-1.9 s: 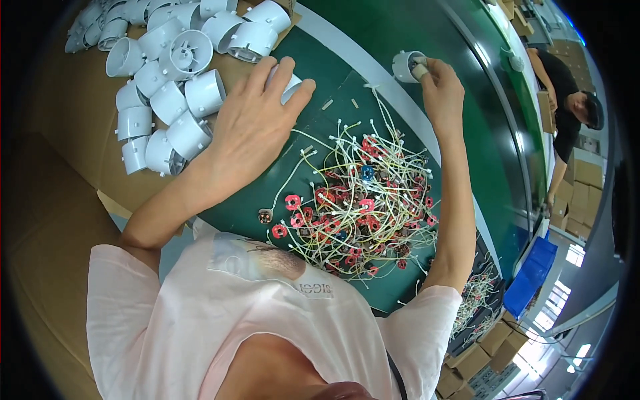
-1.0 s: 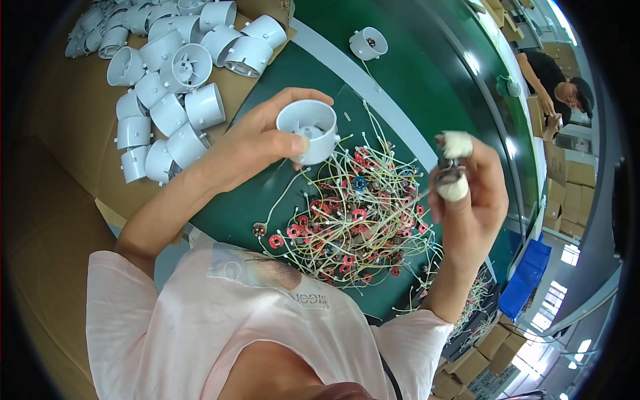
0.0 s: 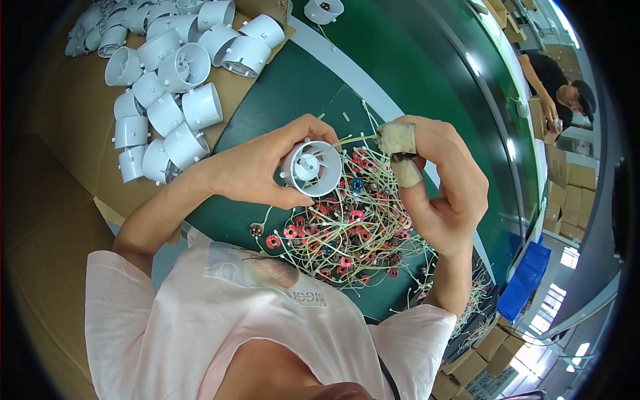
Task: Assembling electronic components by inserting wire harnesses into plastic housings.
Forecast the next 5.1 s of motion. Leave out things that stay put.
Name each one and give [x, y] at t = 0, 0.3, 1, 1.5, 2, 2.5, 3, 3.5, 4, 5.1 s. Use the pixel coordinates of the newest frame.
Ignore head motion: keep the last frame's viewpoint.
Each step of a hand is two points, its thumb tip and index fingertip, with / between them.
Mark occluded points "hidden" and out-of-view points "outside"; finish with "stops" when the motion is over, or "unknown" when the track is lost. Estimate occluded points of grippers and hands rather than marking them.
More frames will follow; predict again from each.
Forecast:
white plastic fan housing: [313, 168] [314, 160] [325, 154] [321, 153] [316, 147] [404, 84] [384, 64] stops
white plastic fan housing: [246, 56] [246, 56] [246, 56] [246, 56] [246, 56] [248, 52] [297, 117] [308, 137] [315, 143] [312, 147]
white plastic fan housing: [202, 106] [202, 106] [202, 106] [202, 106] [202, 106] [202, 106] [226, 114] [235, 119] stops
small motor stator with wire harness: [399, 156] [368, 181] [340, 172] [329, 161] [320, 147] [360, 97] [388, 64] [388, 64] [388, 64] hidden
small motor stator with wire harness: hidden hidden hidden hidden hidden hidden hidden [387, 147] [432, 171] [381, 194]
left hand: [305, 209]/[330, 143] [309, 199]/[335, 139] [314, 167]/[339, 121] [320, 178]/[340, 118] [318, 170]/[335, 115] [266, 92]/[277, 52] [291, 136]/[306, 116] [298, 162]/[324, 133] [309, 177]/[333, 118] [302, 169]/[336, 124]
right hand: [403, 161]/[394, 135] [377, 179]/[363, 159] [348, 176]/[346, 148] [342, 170]/[336, 147] [337, 158]/[337, 134] [419, 86]/[421, 78] [361, 155]/[355, 147] [389, 158]/[381, 133] [429, 182]/[427, 140] [399, 196]/[383, 180]

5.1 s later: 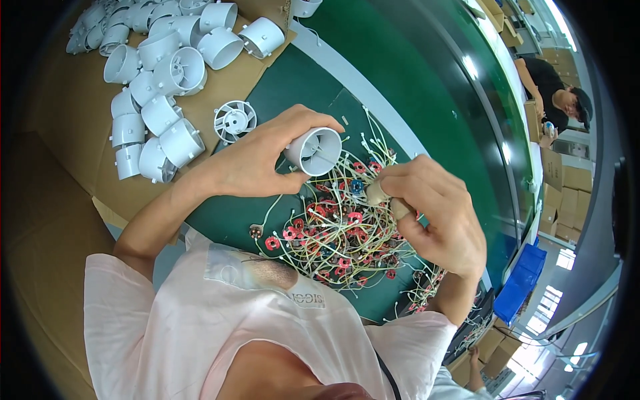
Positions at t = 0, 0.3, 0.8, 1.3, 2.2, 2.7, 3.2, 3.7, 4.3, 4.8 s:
white plastic fan housing: [314, 151] [319, 155] [322, 150] [321, 152] [387, 52] [387, 52] [387, 52] [387, 52] [387, 52] hidden
white plastic fan housing: [235, 121] [235, 121] [235, 121] [235, 121] [296, 119] [300, 122] [308, 134] [291, 122] [291, 117] [307, 135]
small motor stator with wire harness: [388, 201] [342, 150] [337, 152] [327, 153] [360, 67] [371, 39] [371, 39] [371, 39] hidden hidden
small motor stator with wire harness: hidden hidden hidden hidden hidden [376, 170] [442, 181] [407, 184] [355, 192] [342, 134]
left hand: [302, 173]/[337, 127] [317, 184]/[340, 130] [314, 174]/[335, 121] [315, 174]/[332, 122] [287, 145]/[317, 112] [289, 142]/[307, 94] [309, 171]/[325, 104] [298, 153]/[295, 86] [302, 140]/[296, 75] [305, 157]/[317, 101]
right hand: [400, 201]/[385, 185] [344, 170]/[331, 144] [351, 161]/[346, 138] [341, 161]/[342, 138] [361, 193]/[352, 182] [372, 198]/[368, 180] [436, 186]/[447, 159] [393, 187]/[409, 170] [361, 188]/[363, 176] [338, 156]/[342, 124]

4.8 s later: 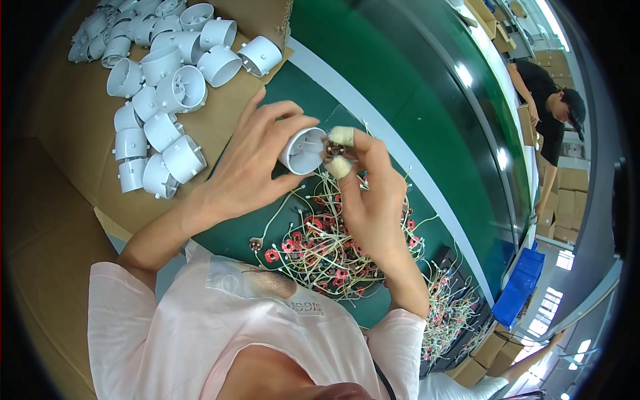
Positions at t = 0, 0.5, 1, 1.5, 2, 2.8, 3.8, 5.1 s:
white plastic fan housing: [303, 151] [298, 150] [304, 152] [399, 66] [379, 47] [379, 47] hidden hidden
white plastic fan housing: [259, 56] [259, 56] [259, 56] [266, 51] [296, 99] [306, 153] [309, 157] [311, 162]
white plastic fan housing: [219, 66] [219, 66] [219, 66] [223, 62] [237, 75] [242, 89] stops
small motor stator with wire harness: [335, 151] [300, 153] [303, 151] [349, 86] [382, 46] [382, 46] hidden hidden
small motor stator with wire harness: hidden hidden hidden hidden [366, 183] [453, 194] [402, 152] [392, 184]
left hand: [302, 171]/[311, 118] [298, 166]/[313, 118] [306, 171]/[314, 121] [277, 91]/[291, 39] [287, 116]/[308, 87] [308, 190]/[322, 130] [301, 191]/[327, 132] [303, 196]/[326, 139]
right hand: [332, 170]/[335, 140] [314, 160]/[308, 138] [319, 159]/[317, 140] [409, 81]/[409, 70] [373, 187]/[367, 176] [435, 203]/[450, 179] [404, 163]/[404, 144] [388, 189]/[401, 175]

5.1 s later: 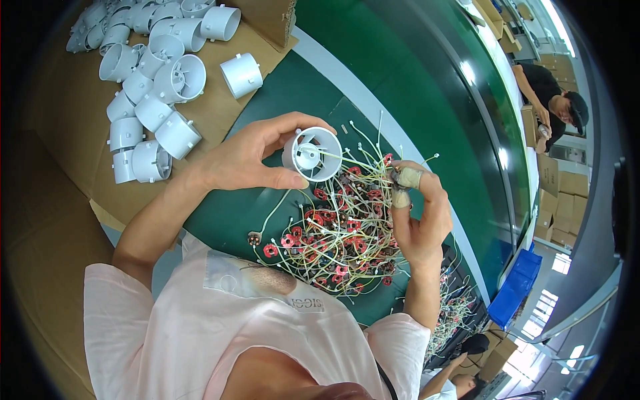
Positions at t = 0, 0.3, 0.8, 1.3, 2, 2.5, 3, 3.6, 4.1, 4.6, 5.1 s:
white plastic fan housing: [313, 154] [313, 158] [313, 165] [310, 165] [306, 166] [286, 196] [267, 147] [283, 194] [303, 140] stops
small motor stator with wire harness: [397, 180] [390, 200] [388, 193] [391, 161] [396, 165] [400, 165] [412, 157] [403, 144] [425, 161] [398, 156] [379, 144]
right hand: [392, 185]/[408, 171] [390, 202]/[397, 186] [392, 203]/[391, 181] [390, 171]/[399, 150] [400, 167]/[392, 160] [408, 168]/[397, 163] [414, 159]/[411, 151] [412, 143]/[404, 124] [434, 169]/[426, 145] [394, 164]/[407, 141] [372, 155]/[396, 130]

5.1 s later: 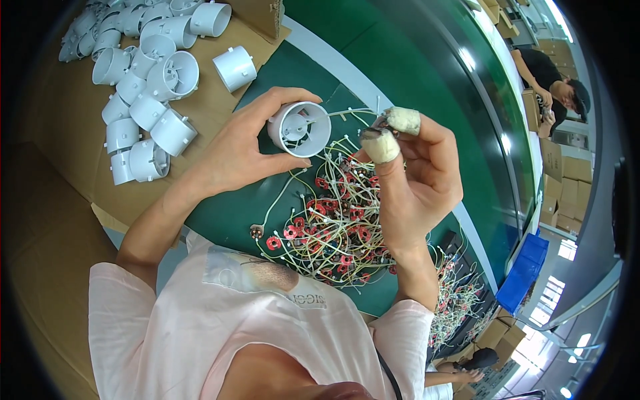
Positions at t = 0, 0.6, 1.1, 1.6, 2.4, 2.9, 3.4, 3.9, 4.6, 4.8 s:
white plastic fan housing: [300, 129] [308, 141] [307, 142] [304, 137] [375, 58] stops
white plastic fan housing: [234, 68] [234, 68] [234, 68] [234, 68] [284, 111] [302, 138] [300, 142] [304, 131] [305, 142] [305, 145]
small motor stator with wire harness: [378, 128] [338, 150] [315, 144] [309, 137] [379, 56] [379, 56] [379, 56] [379, 56] hidden hidden
small motor stator with wire harness: hidden hidden hidden hidden hidden [408, 157] [425, 208] [450, 238] [409, 157] [393, 142]
left hand: [301, 164]/[314, 103] [301, 167]/[321, 108] [305, 166]/[324, 109] [303, 165]/[316, 107] [282, 135]/[298, 86] [295, 168]/[315, 112] [284, 155]/[313, 119] [300, 155]/[313, 98] [291, 175]/[325, 118] [291, 173]/[329, 124]
right hand: [371, 139]/[395, 112] [338, 162]/[331, 137] [330, 154]/[321, 133] [330, 144]/[326, 121] [405, 122]/[404, 111] [410, 159]/[411, 144] [424, 205]/[426, 180] [440, 224]/[459, 201] [403, 166]/[407, 127] [385, 158]/[386, 114]

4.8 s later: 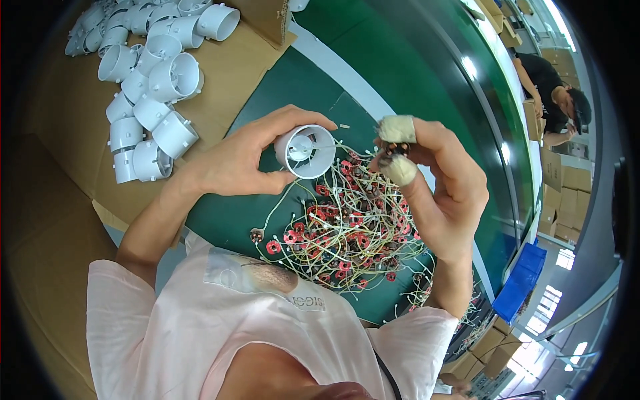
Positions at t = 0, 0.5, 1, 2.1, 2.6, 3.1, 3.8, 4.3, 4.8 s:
white plastic fan housing: [306, 151] [306, 146] [303, 146] [304, 149] [312, 149] [311, 150] [312, 141] [361, 73] [375, 45]
white plastic fan housing: [218, 22] [218, 22] [218, 22] [218, 22] [218, 22] [218, 22] [218, 22] [218, 22] [272, 54]
small motor stator with wire harness: [393, 150] [354, 130] [349, 110] [343, 142] [337, 150] [317, 155] [316, 141] [352, 82] [377, 44]
left hand: [291, 178]/[331, 130] [292, 177]/[325, 122] [290, 179]/[318, 116] [291, 182]/[320, 118] [303, 176]/[334, 122] [304, 177]/[326, 121] [308, 170]/[325, 113] [290, 88]/[292, 37] [257, 67]/[266, 34]
right hand: [385, 166]/[387, 122] [343, 150]/[351, 100] [333, 135]/[342, 84] [339, 157]/[333, 122] [343, 163]/[340, 138] [341, 162]/[329, 137] [342, 148]/[334, 125] [379, 79]/[375, 63] [432, 160]/[429, 151]

